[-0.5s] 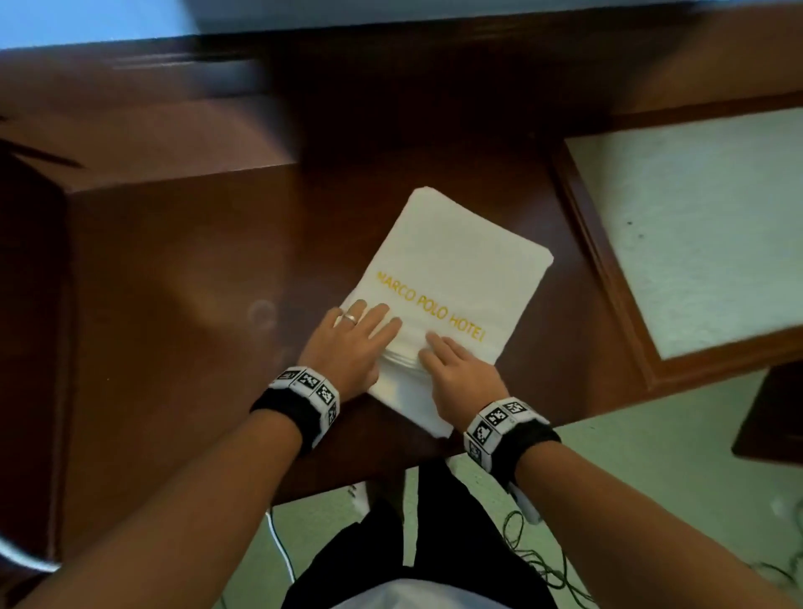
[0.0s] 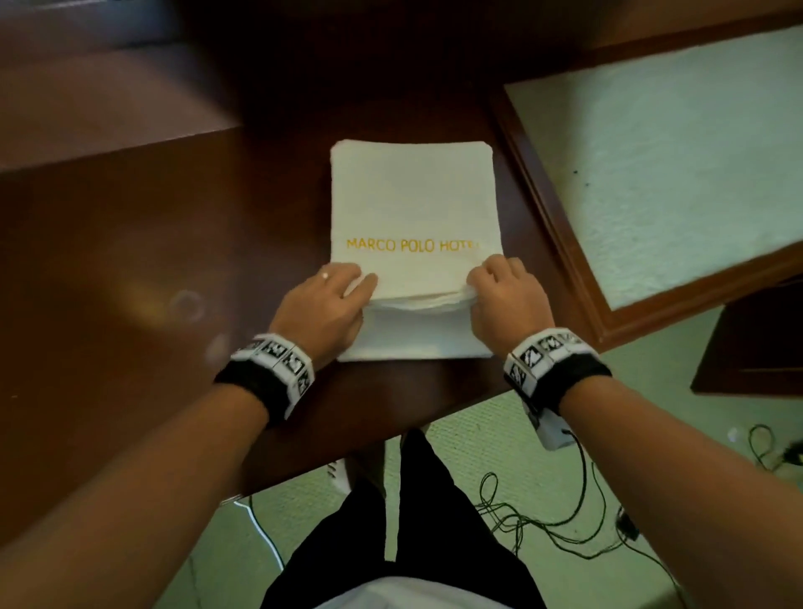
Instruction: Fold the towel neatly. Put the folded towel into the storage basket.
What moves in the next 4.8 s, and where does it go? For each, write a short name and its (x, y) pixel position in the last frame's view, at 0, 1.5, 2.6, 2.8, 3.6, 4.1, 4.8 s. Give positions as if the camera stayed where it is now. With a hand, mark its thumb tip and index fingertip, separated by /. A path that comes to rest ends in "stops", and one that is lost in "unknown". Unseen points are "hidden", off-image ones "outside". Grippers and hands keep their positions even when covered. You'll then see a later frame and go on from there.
white towel with gold hotel lettering: (415, 251) (417, 268) (430, 293) (475, 279) outside outside outside
left hand: (349, 308)/(364, 284) (409, 252)/(396, 206) (401, 318)/(386, 299) (442, 286)/(423, 260) outside outside outside
right hand: (491, 313)/(482, 296) (438, 248)/(439, 209) (470, 325)/(492, 319) (518, 299)/(541, 292) outside outside outside

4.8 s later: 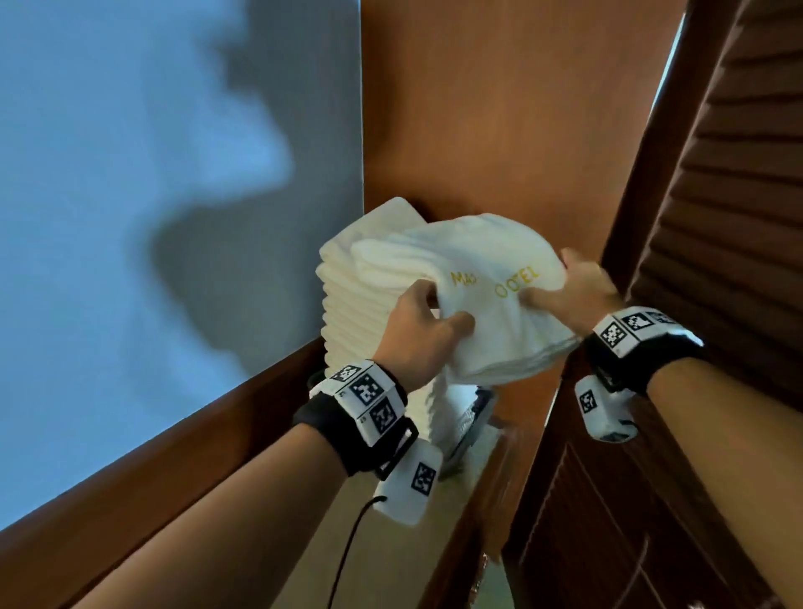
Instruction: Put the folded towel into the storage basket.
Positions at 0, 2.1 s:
white towel with gold hotel lettering: (483, 291) (400, 240)
left hand: (471, 320)/(457, 300) (400, 243)/(377, 234)
right hand: (518, 293)/(552, 268) (417, 252)/(412, 257)

